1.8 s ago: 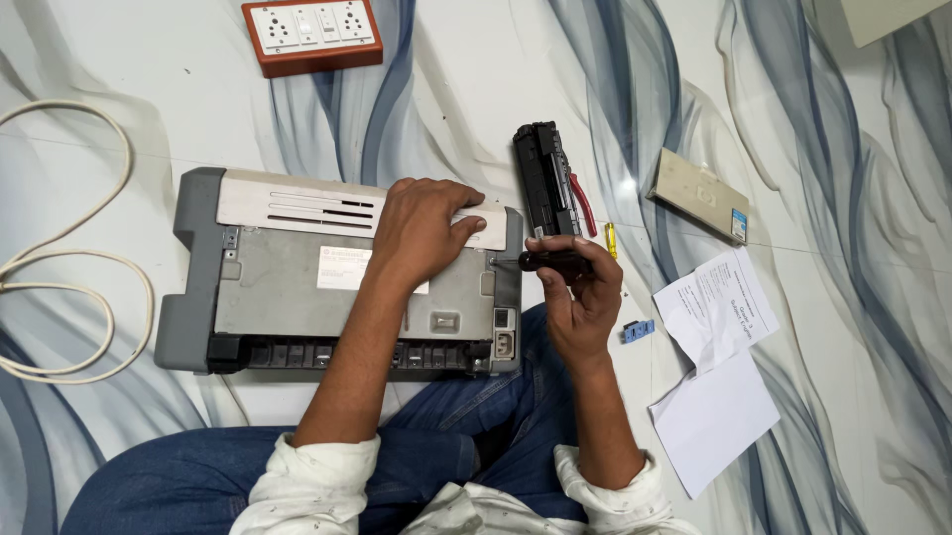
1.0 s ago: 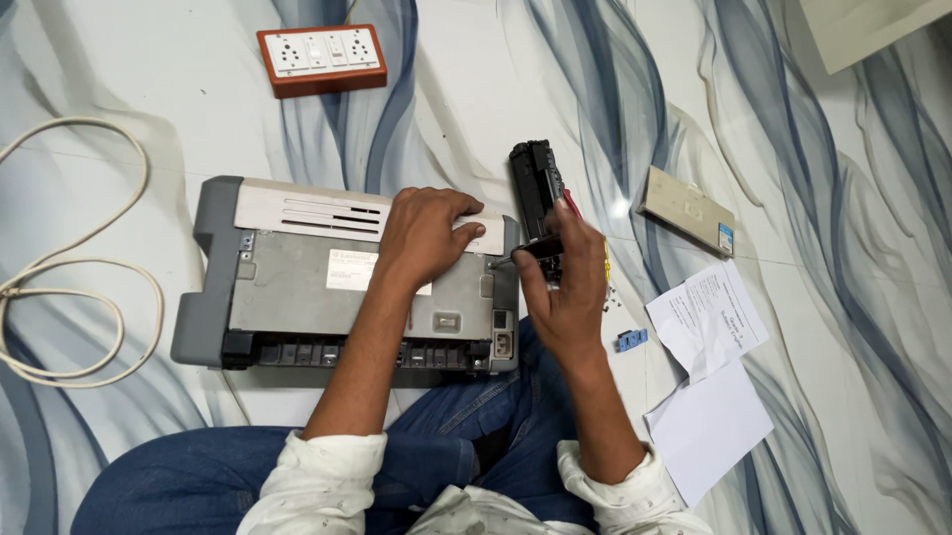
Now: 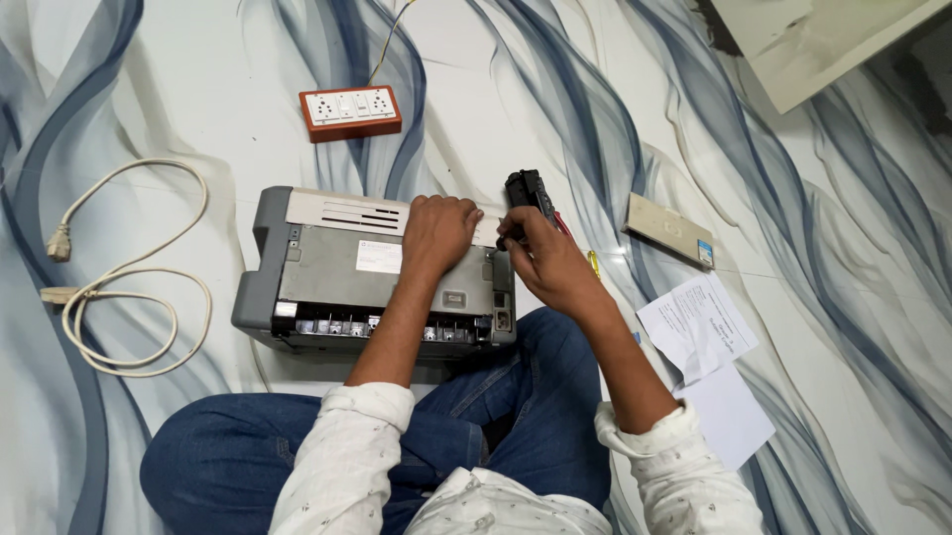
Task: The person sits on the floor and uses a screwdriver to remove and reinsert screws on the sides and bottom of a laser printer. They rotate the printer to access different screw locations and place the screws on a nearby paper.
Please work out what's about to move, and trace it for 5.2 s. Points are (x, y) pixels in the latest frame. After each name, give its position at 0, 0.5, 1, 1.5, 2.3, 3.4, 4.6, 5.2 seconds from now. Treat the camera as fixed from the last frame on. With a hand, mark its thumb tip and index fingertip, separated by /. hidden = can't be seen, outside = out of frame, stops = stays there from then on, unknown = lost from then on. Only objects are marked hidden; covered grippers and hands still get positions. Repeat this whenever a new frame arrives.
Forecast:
black-handled screwdriver: (507, 241) (507, 238) (509, 235) (504, 236) (505, 233) (511, 228) (507, 216) (517, 234)
left hand: (481, 211)/(469, 216) (480, 211)/(468, 217) (479, 208)/(467, 214) (480, 209)/(467, 215) (478, 209)/(466, 216) (470, 242)/(478, 211) (478, 282)/(464, 183) (486, 286)/(453, 201)
right hand: (506, 242)/(507, 220) (498, 228)/(523, 213) (515, 211)/(526, 204) (506, 225)/(540, 219) (499, 214)/(514, 200) (509, 224)/(515, 201) (504, 210)/(528, 210) (547, 228)/(527, 221)

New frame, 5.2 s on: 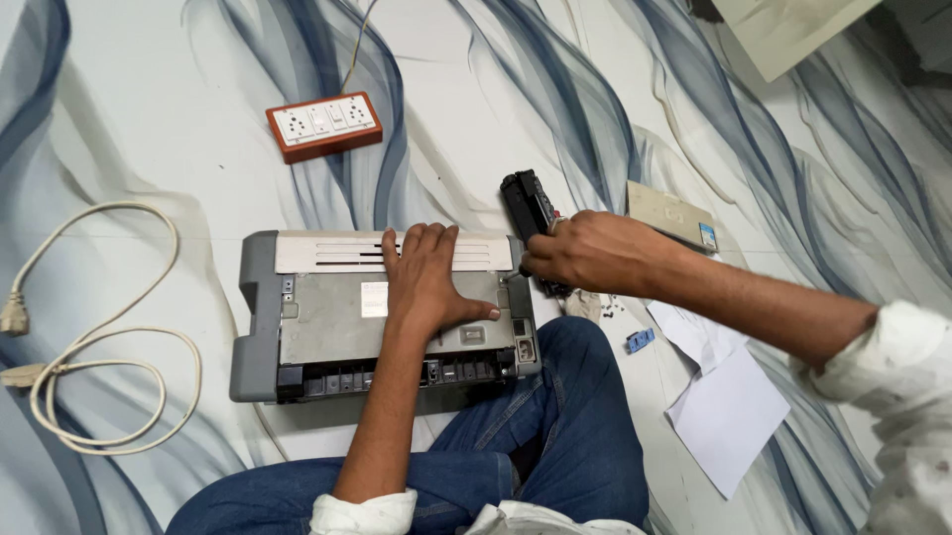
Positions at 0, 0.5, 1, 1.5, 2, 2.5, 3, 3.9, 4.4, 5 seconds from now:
grey and white laser printer: (387, 315) (387, 315) (387, 315) (387, 315) (387, 315) (387, 315) (387, 315) (421, 339) (446, 325) (438, 296)
black-handled screwdriver: (528, 269) (525, 271) (519, 272) (511, 285) (531, 271) (522, 274) (549, 306) (595, 359) (594, 297) (510, 190)
left hand: (497, 326)/(450, 231) (497, 328)/(454, 231) (495, 330)/(452, 234) (493, 330)/(454, 237) (493, 331)/(453, 234) (493, 336)/(453, 240) (494, 330)/(456, 237) (424, 291)/(371, 243) (340, 324)/(317, 294) (397, 407)/(337, 373)
right hand: (561, 261)/(537, 254) (529, 276)/(547, 259) (535, 284)/(524, 266) (527, 276)/(531, 273) (543, 281)/(530, 265) (530, 291)/(535, 271) (536, 282)/(520, 278) (563, 372)/(584, 346) (567, 313)/(580, 273) (502, 194)/(496, 191)

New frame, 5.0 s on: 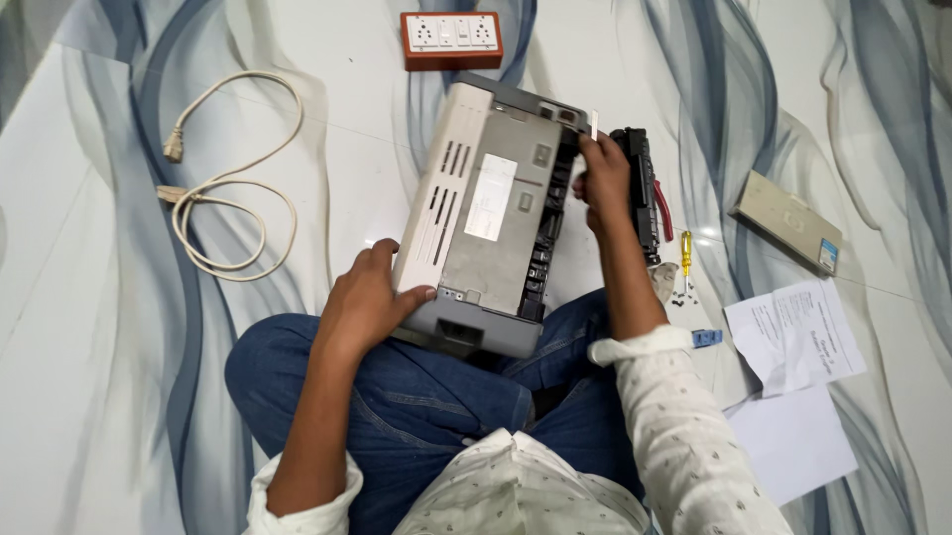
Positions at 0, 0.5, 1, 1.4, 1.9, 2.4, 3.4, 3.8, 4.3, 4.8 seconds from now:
grey and white laser printer: (494, 213) (456, 203) (459, 192) stops
black-handled screwdriver: (593, 137) (524, 93) (648, 292) (718, 316) (699, 277) (735, 292) (515, 292) (470, 295) (461, 298) (481, 277)
small metal screw: hidden hidden hidden hidden hidden hidden (486, 283) (450, 283) stops
left hand: (430, 289)/(390, 247) (430, 301)/(378, 268) (527, 340)/(505, 286) (701, 310)/(697, 303) (692, 296)/(682, 294) (689, 301)/(680, 297) (455, 264)/(422, 169) (460, 268)/(423, 170) (460, 272)/(423, 174) (465, 273)/(414, 171)
right hand: (584, 138)/(581, 136) (512, 91)/(509, 90) (659, 268)/(648, 264) (700, 305)/(700, 304) (688, 279)/(693, 276) (719, 284)/(715, 285) (498, 293)/(494, 276) (469, 303)/(457, 280) (471, 306)/(460, 284) (471, 298)/(478, 279)

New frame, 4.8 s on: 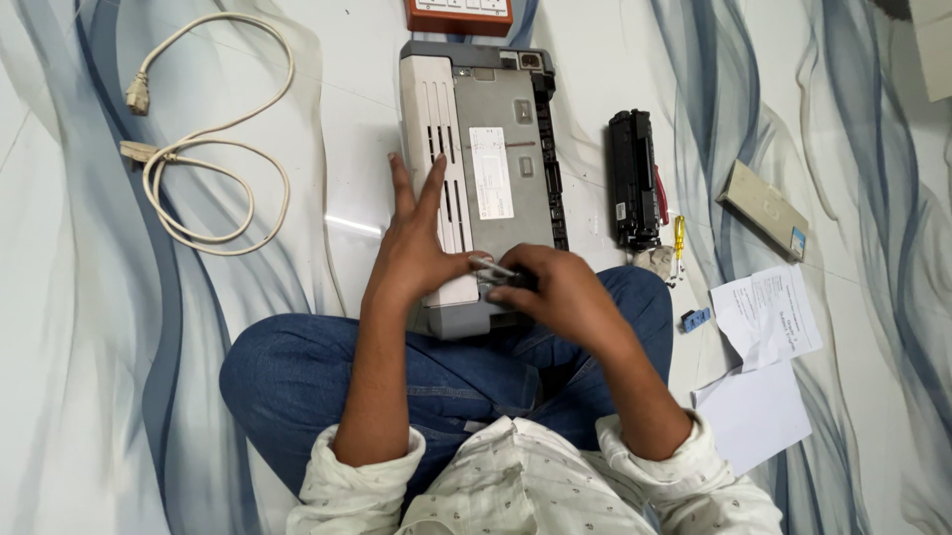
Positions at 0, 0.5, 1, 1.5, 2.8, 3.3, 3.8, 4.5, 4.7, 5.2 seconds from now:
black-handled screwdriver: (510, 275) (609, 255) (597, 239) (543, 246) (530, 262) (536, 277) stops
small metal screw: (482, 276) (483, 266) (489, 262) (491, 259) (504, 271) (512, 288) (516, 298) hidden hidden hidden
left hand: (491, 268)/(441, 153) (483, 276)/(434, 150) (481, 274)/(436, 148) (486, 273)/(436, 150) (484, 274)/(446, 155) (472, 272)/(449, 162) stops
right hand: (500, 297)/(506, 276) (603, 283)/(609, 237) (613, 242)/(637, 214) (544, 264)/(570, 227) (530, 268)/(528, 229) (538, 272)/(547, 242) (530, 280)/(532, 236) (522, 271)/(533, 225) (515, 277)/(519, 230) (518, 277)/(533, 233)

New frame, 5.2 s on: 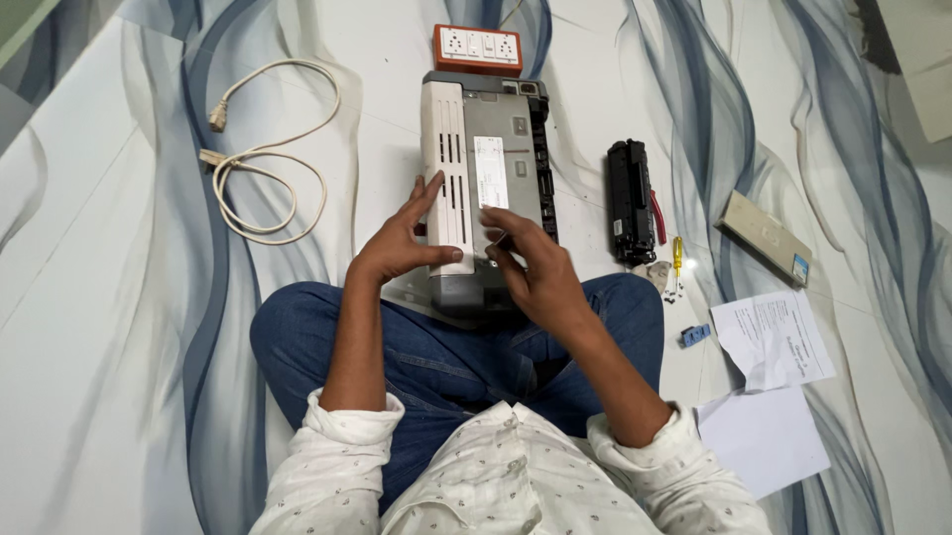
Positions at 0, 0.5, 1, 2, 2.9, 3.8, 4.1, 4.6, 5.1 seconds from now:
black-handled screwdriver: (498, 248) (501, 254) (501, 252) (498, 243) hidden (718, 330) (711, 382) (703, 289) (698, 289)
left hand: (458, 262)/(437, 171) (455, 239)/(418, 167) (456, 208)/(419, 187) (455, 205)/(421, 185) (453, 206)/(422, 187) (744, 402)/(775, 371) (733, 355)/(733, 350) (705, 333)/(694, 330) (718, 331)/(705, 329)
right hand: (487, 247)/(497, 204) (525, 261)/(517, 249) (514, 256)/(528, 247) (511, 250)/(497, 221) (493, 245)/(488, 242) (713, 343)/(690, 316) (710, 359)/(706, 352) (691, 289)/(694, 289) (686, 290)/(690, 290)

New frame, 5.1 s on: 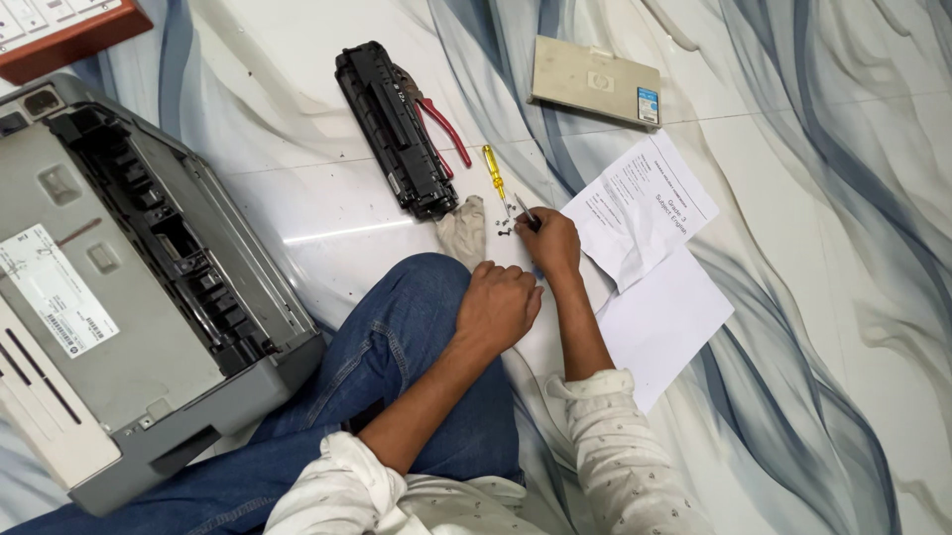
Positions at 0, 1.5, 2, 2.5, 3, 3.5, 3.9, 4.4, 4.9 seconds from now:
black-handled screwdriver: (530, 217) (564, 339) (316, 378) (173, 435) (186, 405) (177, 394) (175, 393) (177, 389) (240, 391)
small metal screw: hidden hidden hidden (142, 430) (158, 417) (160, 417) (161, 418) (166, 416) (163, 423)
left hand: (539, 292)/(526, 293) (497, 419)/(495, 404) (150, 405)/(103, 345) (142, 446)/(81, 335) (144, 437)/(83, 329) (151, 431)/(85, 327) (155, 431)/(86, 327) (158, 431)/(90, 329) (142, 405)/(71, 321)
right hand: (516, 225)/(522, 221) (547, 311)/(545, 309) (283, 404)/(287, 392) (162, 443)/(153, 425) (167, 424)/(159, 407) (148, 430)/(173, 402) (151, 429)/(173, 404) (163, 429)/(176, 406) (244, 441)/(236, 352)

